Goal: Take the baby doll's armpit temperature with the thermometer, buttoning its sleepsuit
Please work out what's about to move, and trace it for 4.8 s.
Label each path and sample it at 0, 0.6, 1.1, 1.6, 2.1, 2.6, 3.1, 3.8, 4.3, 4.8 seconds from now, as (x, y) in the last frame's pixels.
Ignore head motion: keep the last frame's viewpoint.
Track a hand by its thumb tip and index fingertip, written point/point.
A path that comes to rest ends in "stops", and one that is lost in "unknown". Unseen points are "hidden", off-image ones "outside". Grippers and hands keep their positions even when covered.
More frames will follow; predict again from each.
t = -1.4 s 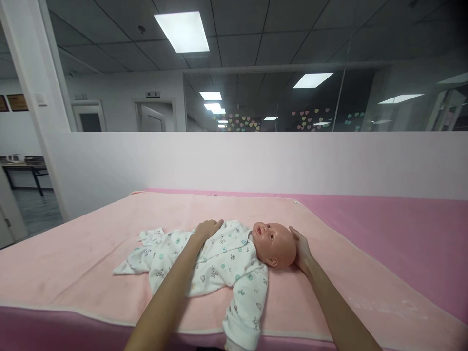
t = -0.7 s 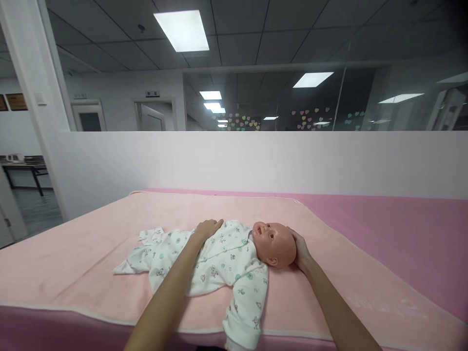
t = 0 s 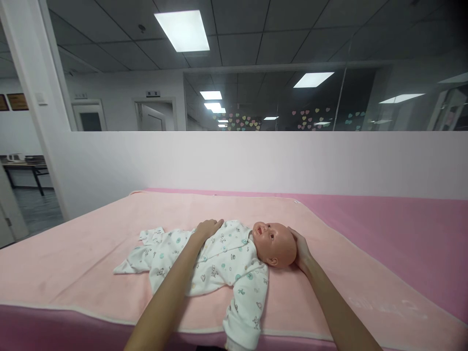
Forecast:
left hand: (224, 220)/(218, 231) (224, 221)/(218, 232) (224, 220)/(218, 232) (224, 221)/(219, 230) (224, 220)/(218, 232) (224, 221)/(219, 231) (223, 221)/(220, 230) (252, 248)/(246, 240) (231, 222)/(231, 226) (233, 219)/(231, 224)
right hand: (286, 229)/(276, 231) (289, 229)/(281, 232) (284, 229)/(272, 230) (283, 230)/(271, 231) (283, 228)/(270, 230) (283, 228)/(270, 231) (284, 229)/(270, 231) (283, 228)/(272, 230) (246, 230)/(246, 237) (241, 227)/(240, 227)

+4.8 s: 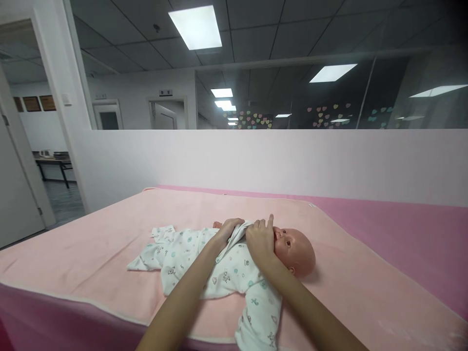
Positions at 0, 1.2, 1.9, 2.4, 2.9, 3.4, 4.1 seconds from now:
pen-like thermometer with blue cap: hidden (325, 301) (330, 309) stops
left hand: (245, 221)/(243, 226) (262, 238)/(257, 244) (250, 225)/(250, 226) (257, 240)/(259, 237) (256, 238)/(257, 235) (255, 249)/(261, 239) (253, 246)/(259, 238)
right hand: (254, 230)/(253, 230) (362, 314)/(354, 312) (253, 244)/(253, 243) (259, 244)/(256, 238) (259, 244)/(253, 240) (258, 244)/(253, 240) (256, 246)/(250, 238)

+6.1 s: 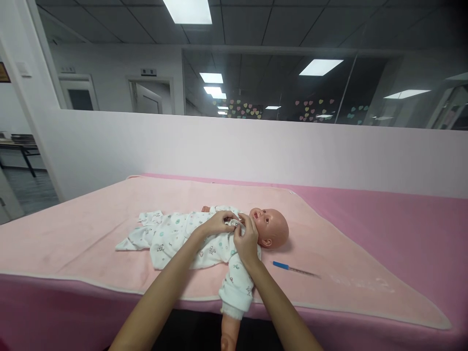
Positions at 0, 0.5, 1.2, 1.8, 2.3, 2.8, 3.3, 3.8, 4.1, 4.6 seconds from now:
left hand: (235, 228)/(240, 223) (233, 225)/(236, 224) (232, 223)/(237, 223) (230, 220)/(235, 219) (215, 226)/(219, 222) (215, 229)/(218, 226) (211, 228)/(218, 222) (217, 231)/(223, 226) (217, 232)/(220, 228) (217, 232)/(219, 230)
right hand: (241, 226)/(237, 216) (241, 224)/(240, 214) (241, 222)/(237, 216) (235, 224)/(231, 219) (219, 227)/(216, 229) (223, 228)/(221, 228) (227, 229)/(222, 230) (224, 232)/(221, 232) (225, 230)/(219, 231) (224, 228)/(219, 226)

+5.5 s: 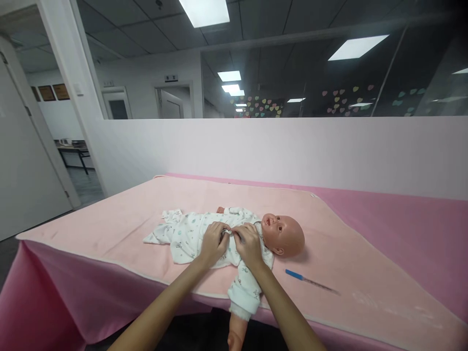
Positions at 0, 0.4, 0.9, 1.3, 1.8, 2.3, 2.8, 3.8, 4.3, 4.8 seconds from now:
left hand: (227, 233)/(231, 232) (230, 236)/(231, 234) (229, 235)/(231, 233) (226, 236)/(230, 237) (230, 235)/(232, 231) (230, 234)/(233, 231) (228, 233)/(231, 232) (221, 237)/(225, 233) (216, 235)/(216, 234) (221, 239)/(220, 234)
right hand: (237, 233)/(231, 232) (238, 232)/(232, 233) (237, 233)/(231, 233) (236, 233)/(230, 233) (236, 232)/(231, 231) (236, 231)/(231, 231) (236, 230)/(231, 231) (230, 234)/(228, 226) stops

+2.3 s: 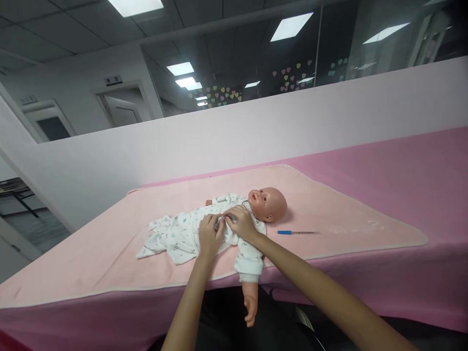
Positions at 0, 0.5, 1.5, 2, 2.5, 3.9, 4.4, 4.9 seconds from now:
left hand: (222, 220)/(224, 217) (220, 219)/(222, 218) (214, 226)/(217, 221) (210, 226)/(209, 225) (215, 228)/(213, 224) (210, 231)/(215, 228) (202, 229)/(205, 229) (214, 227)/(213, 226)
right hand: (227, 216)/(222, 217) (227, 215)/(222, 217) (222, 220)/(218, 214) stops

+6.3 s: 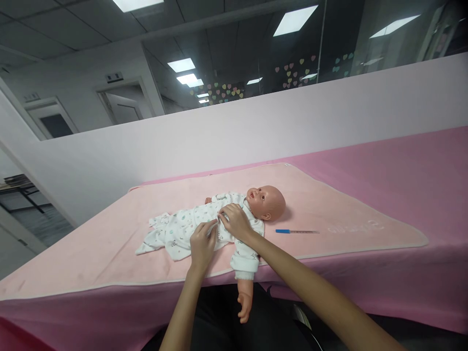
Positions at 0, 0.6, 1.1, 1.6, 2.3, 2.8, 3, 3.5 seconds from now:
left hand: (216, 228)/(218, 221) (216, 228)/(218, 223) (215, 226)/(216, 227) (216, 226)/(217, 228) (214, 231)/(217, 225) (212, 229)/(215, 224) (213, 228)/(213, 225) (200, 223)/(200, 227)

